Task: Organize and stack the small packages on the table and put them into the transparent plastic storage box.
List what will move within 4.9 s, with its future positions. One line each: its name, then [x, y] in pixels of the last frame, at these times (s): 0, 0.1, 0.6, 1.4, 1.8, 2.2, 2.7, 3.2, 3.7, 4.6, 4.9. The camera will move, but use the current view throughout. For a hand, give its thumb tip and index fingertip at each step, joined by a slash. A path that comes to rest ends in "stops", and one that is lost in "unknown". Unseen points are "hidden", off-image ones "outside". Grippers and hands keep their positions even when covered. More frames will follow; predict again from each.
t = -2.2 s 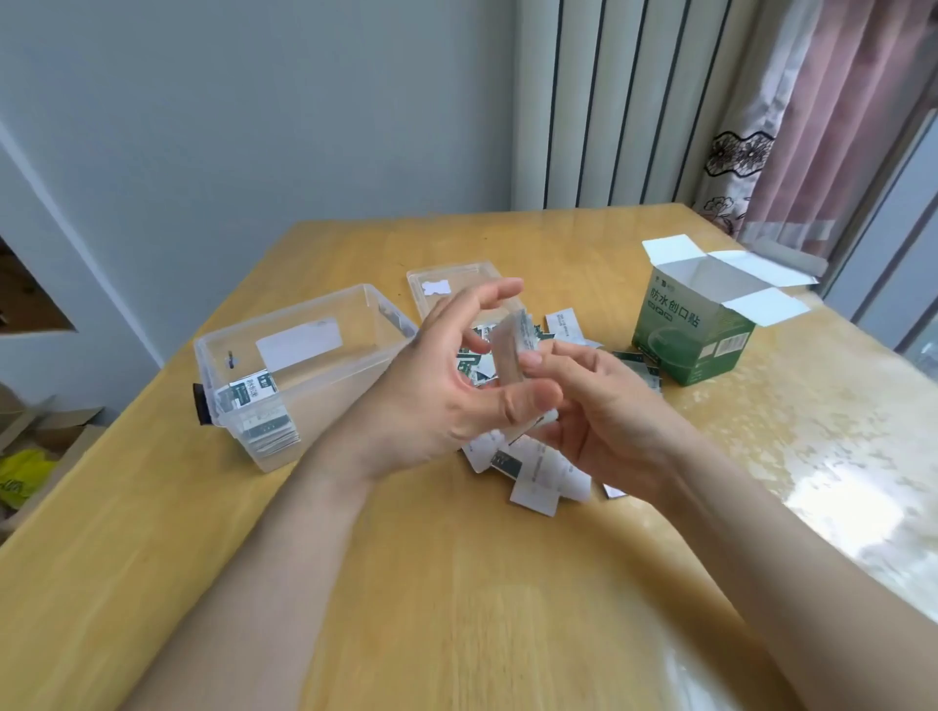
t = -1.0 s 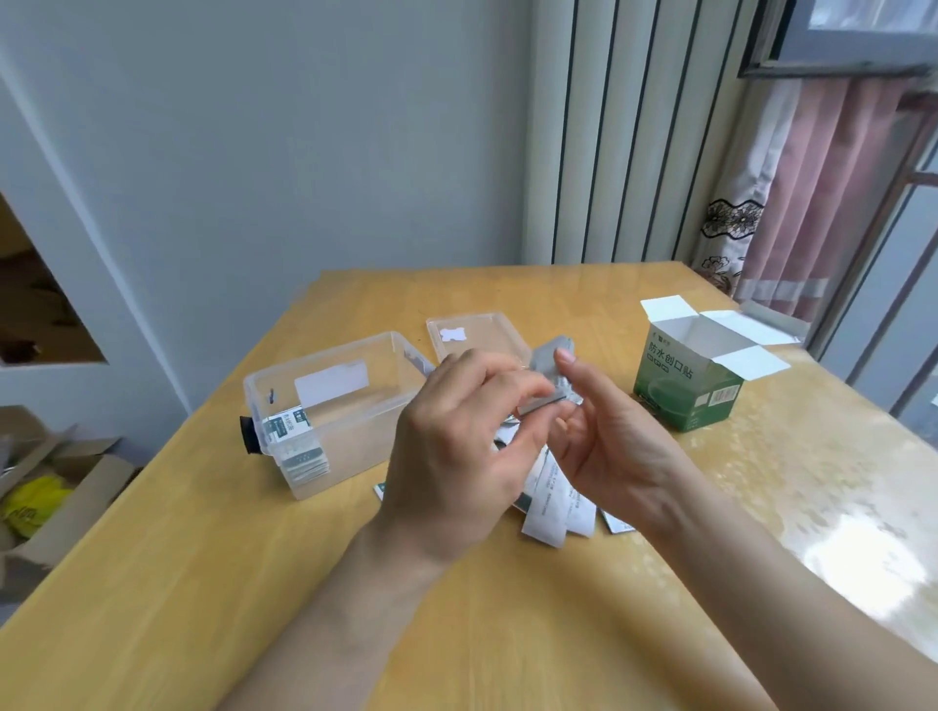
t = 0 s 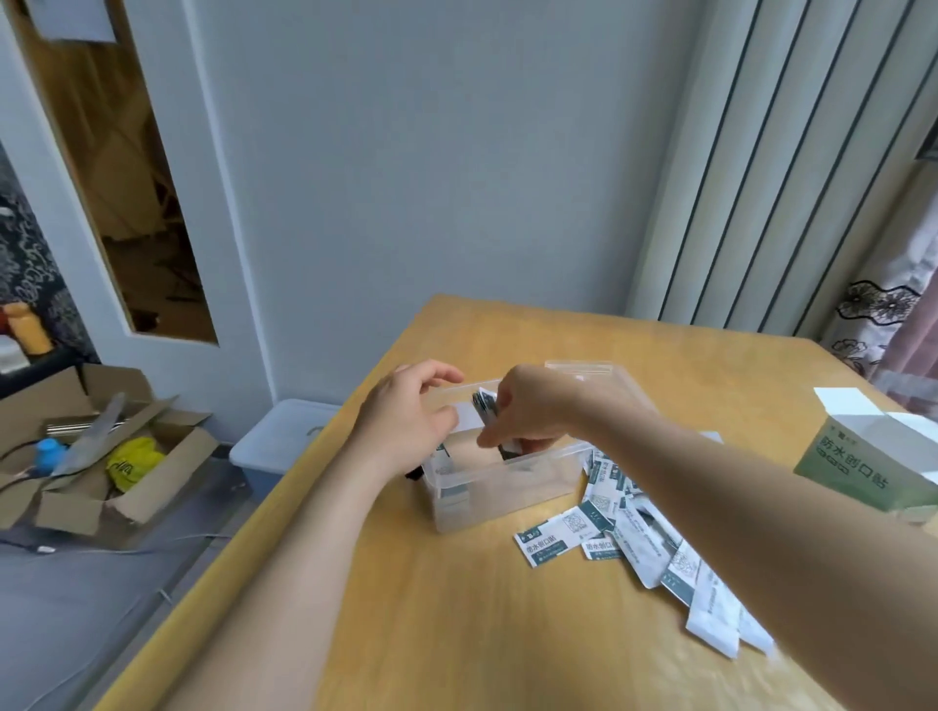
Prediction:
stack of green-and-white bandage packets: [494, 422] [487, 429] [466, 448] [483, 470] stops
stack of green-and-white bandage packets: hidden hidden hidden hidden hidden [703, 544] [715, 516] [745, 515] [736, 504] [692, 500] [694, 502]
left hand: [448, 408]/[466, 379] [447, 407]/[465, 386] [453, 411]/[468, 394] [520, 408]/[554, 416] [692, 556]/[620, 514] [666, 509]/[634, 473] [646, 467]/[635, 492] [694, 510]/[705, 501] [673, 599]/[668, 505] [657, 479]/[646, 450] [638, 430]/[645, 432]
right hand: [475, 439]/[500, 427] [474, 459]/[501, 437] [456, 455]/[490, 450] [539, 390]/[527, 391] [675, 556]/[659, 486] [700, 559]/[683, 494] [708, 514]/[713, 511] [737, 473]/[700, 512] [726, 490]/[714, 476] [721, 462]/[697, 482] [704, 492]/[679, 498]

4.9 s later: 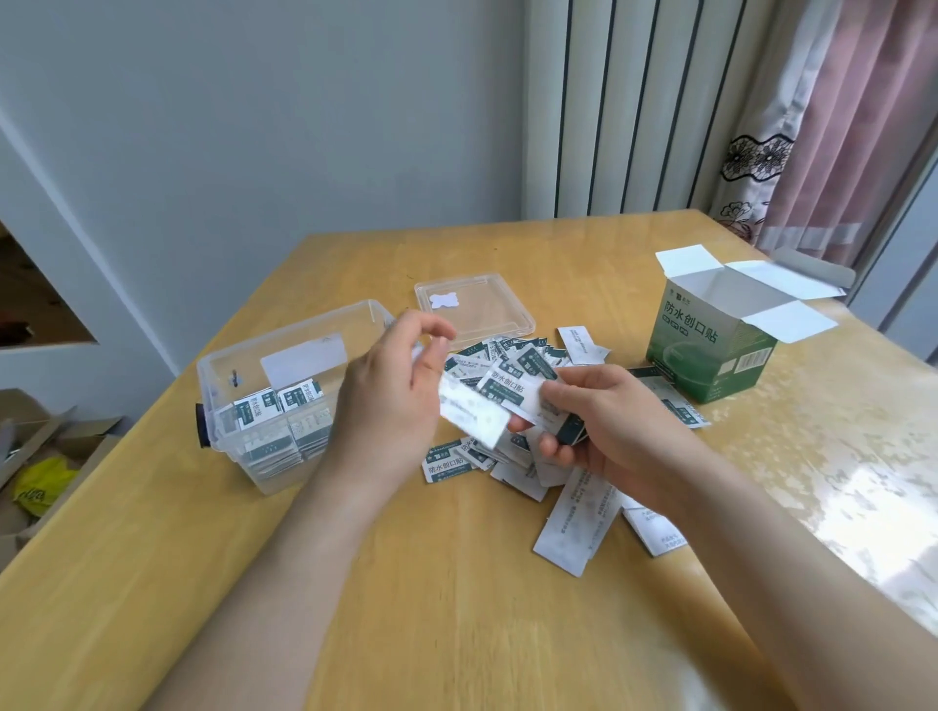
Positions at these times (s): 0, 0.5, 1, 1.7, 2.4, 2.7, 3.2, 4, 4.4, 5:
stack of green-and-white bandage packets: [531, 399] [537, 402] [590, 365] [569, 354] [517, 376] [545, 380] [535, 416] [529, 406] [522, 414] [511, 401]
left hand: [447, 336]/[458, 337] [469, 392]/[510, 399] [648, 543]/[593, 423] [486, 353]/[497, 334] [490, 353]/[496, 335] [472, 356]/[488, 337] [470, 413]/[532, 341] [571, 416]/[558, 370] [477, 369]/[452, 422] [506, 363]/[519, 382]
right hand: [539, 387]/[517, 398] [542, 366]/[517, 395] [599, 356]/[576, 374] [569, 352]/[548, 348] [511, 374]/[483, 374] [539, 382]/[515, 369] [513, 417]/[495, 425] [534, 373]/[519, 395] [489, 434]/[484, 385] [519, 363]/[514, 391]

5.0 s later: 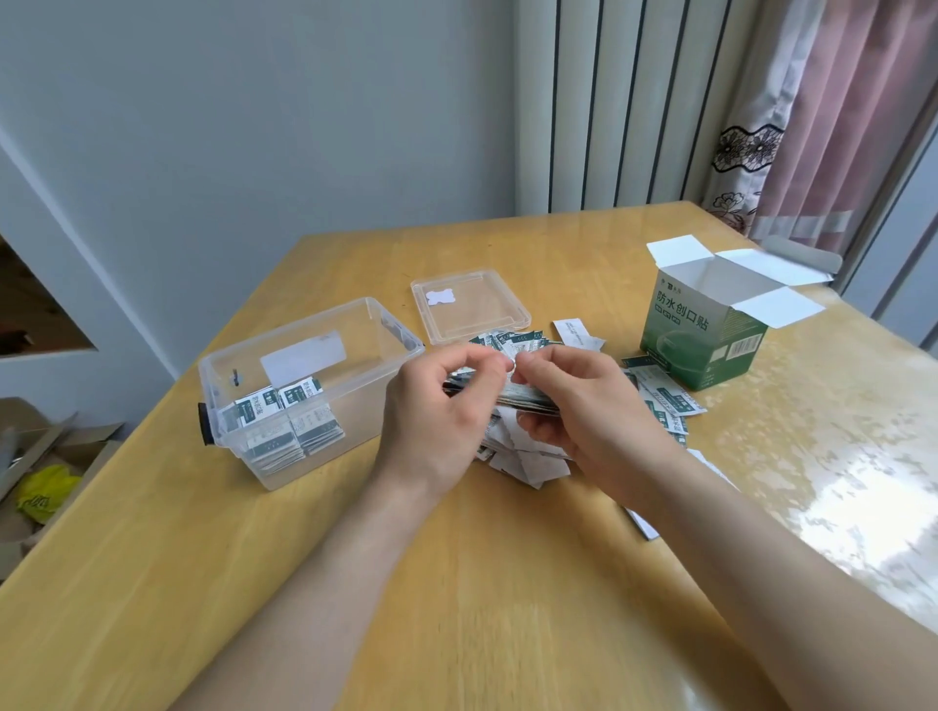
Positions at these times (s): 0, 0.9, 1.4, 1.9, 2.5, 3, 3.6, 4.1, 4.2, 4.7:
stack of green-and-white bandage packets: [507, 391] [502, 403] [500, 438] [505, 376] [464, 401] [280, 308] [301, 381] [305, 399] stops
left hand: [500, 354]/[514, 373] [499, 354]/[503, 401] [486, 330]/[461, 408] [568, 436]/[535, 302] [502, 406]/[496, 351] [216, 301]/[219, 291] [240, 371]/[264, 378] [244, 363]/[256, 392] [245, 362]/[254, 392] [164, 313]/[198, 320]
right hand: [514, 354]/[509, 382] [501, 353]/[493, 389] [482, 406]/[463, 438] [503, 367]/[484, 373] [446, 384]/[420, 392] [270, 321]/[302, 329] [299, 411]/[327, 381] [304, 389]/[322, 387] [309, 382]/[317, 386] [336, 303]/[289, 312]

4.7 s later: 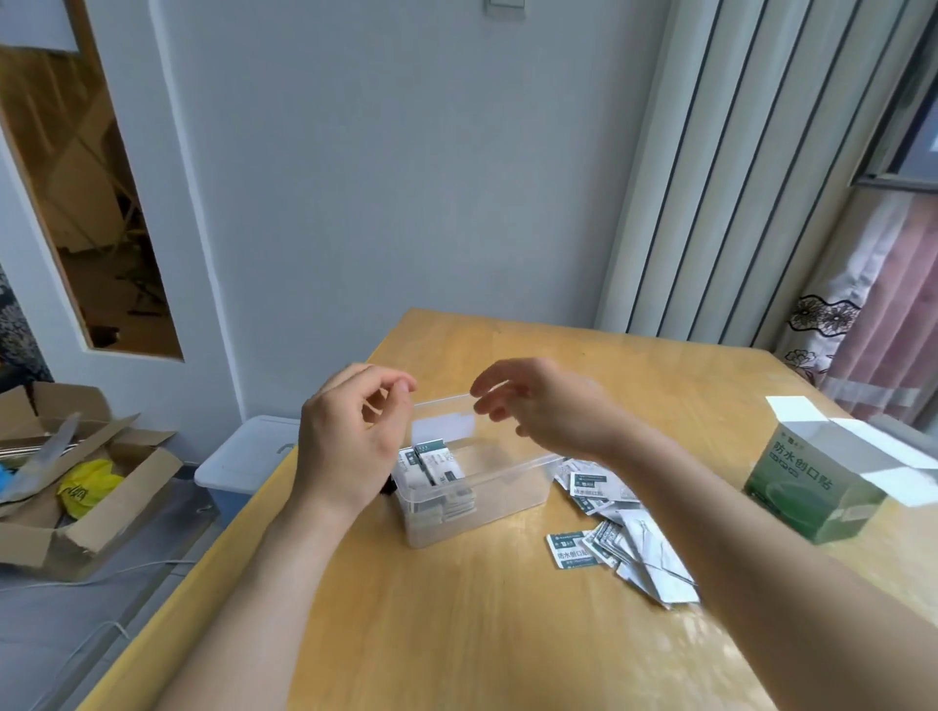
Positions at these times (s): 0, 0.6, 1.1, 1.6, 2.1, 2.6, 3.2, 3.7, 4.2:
stack of green-and-white bandage packets: hidden hidden [671, 552] [692, 525] [702, 482] [687, 496] [715, 534] [727, 507] [708, 542]
left hand: [402, 381]/[420, 390] [683, 535]/[637, 464] [695, 577]/[654, 491] [681, 491]/[675, 480] [681, 499]/[669, 512] [673, 527]/[684, 464] [738, 607]/[732, 442] [688, 565]/[678, 499] [712, 569]/[673, 542]
right hand: [519, 397]/[473, 394] [690, 582]/[664, 482] [680, 587]/[682, 550] [694, 493]/[708, 493] [693, 474]/[712, 420] [664, 504]/[671, 449] [685, 523]/[676, 455] [714, 507]/[692, 492] [694, 568]/[675, 542]

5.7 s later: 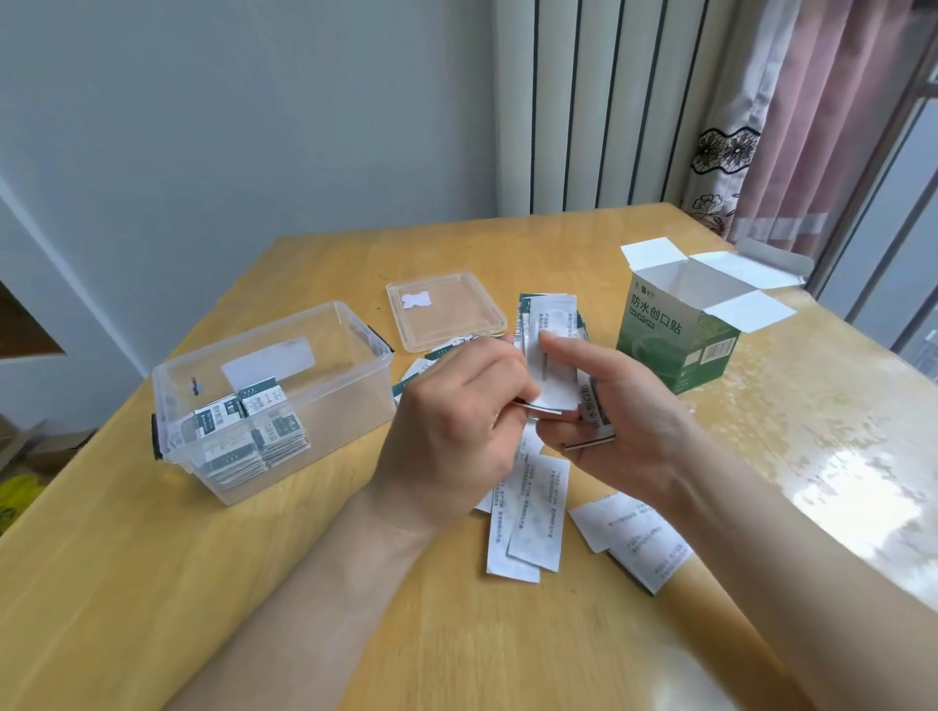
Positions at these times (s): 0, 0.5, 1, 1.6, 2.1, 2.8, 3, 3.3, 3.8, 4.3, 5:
stack of green-and-white bandage packets: [558, 367] [552, 365] [504, 366] [525, 386] [524, 404] [542, 398] [538, 391] [530, 418] [487, 403] [480, 434] [233, 309]
left hand: [496, 383]/[514, 386] [536, 385]/[500, 361] [509, 363]/[508, 365] [463, 359]/[506, 330] [493, 365]/[505, 314] [563, 458]/[567, 344] [540, 384]/[541, 329] [516, 377]/[528, 371] [482, 336]/[494, 344] [505, 485]/[524, 328] [306, 374]/[294, 255]
right hand: [532, 343]/[529, 357] [524, 340]/[499, 372] [521, 337]/[482, 400] [523, 362]/[493, 375] [497, 381]/[466, 398] [509, 362]/[503, 387] [527, 331]/[484, 374] [515, 345]/[459, 379] [461, 413]/[499, 407] [439, 392]/[428, 409] [198, 329]/[208, 326]

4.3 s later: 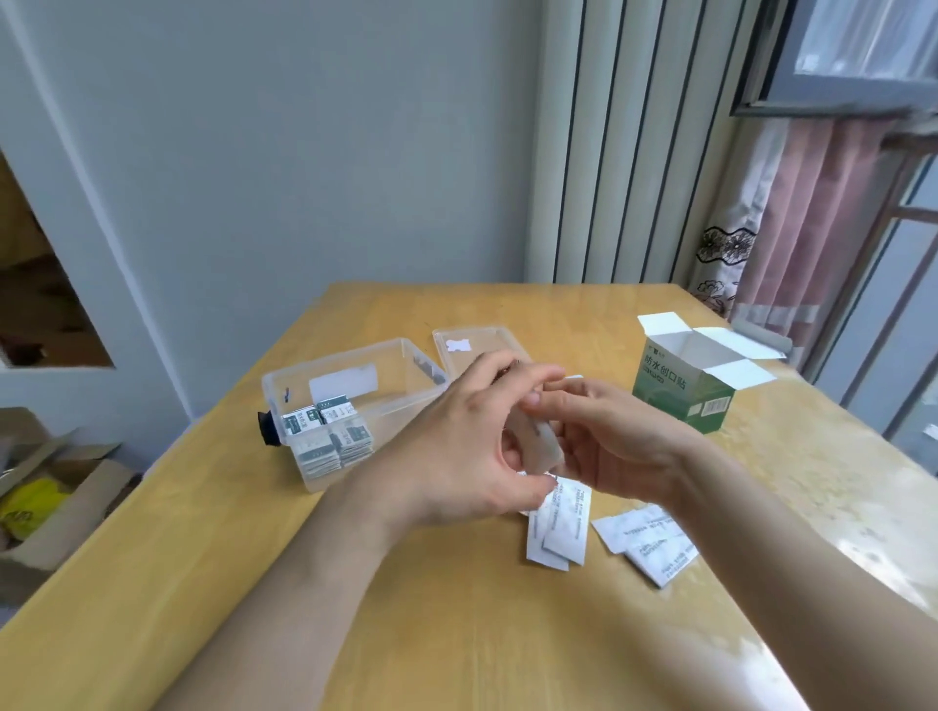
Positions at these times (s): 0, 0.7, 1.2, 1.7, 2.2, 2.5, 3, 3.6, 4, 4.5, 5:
stack of green-and-white bandage packets: [535, 437] [369, 332] [370, 383] [375, 406] [373, 418] stops
thin bunch of white bandage packets: [567, 519] [567, 519] [567, 519] [567, 519] [567, 519] [567, 519] [565, 494] [568, 476] [581, 480] [571, 461] [543, 445]
left hand: [553, 475]/[573, 362] [421, 379]/[413, 298] [356, 400]/[325, 436] [372, 432]/[340, 456] [370, 400]/[373, 406] [466, 427]/[473, 412] [576, 528]/[583, 439] [593, 483]/[555, 412] [607, 512]/[572, 403] [582, 492]/[574, 468] [525, 455]/[544, 444]
right hand: [514, 399]/[496, 416] [353, 342]/[349, 341] [373, 406]/[391, 389] [385, 387]/[380, 385] [370, 359]/[366, 369] [450, 351]/[441, 361] [574, 503]/[545, 446] [574, 497]/[532, 441] [571, 506]/[538, 446] [562, 467]/[562, 454] [556, 412]/[543, 427]

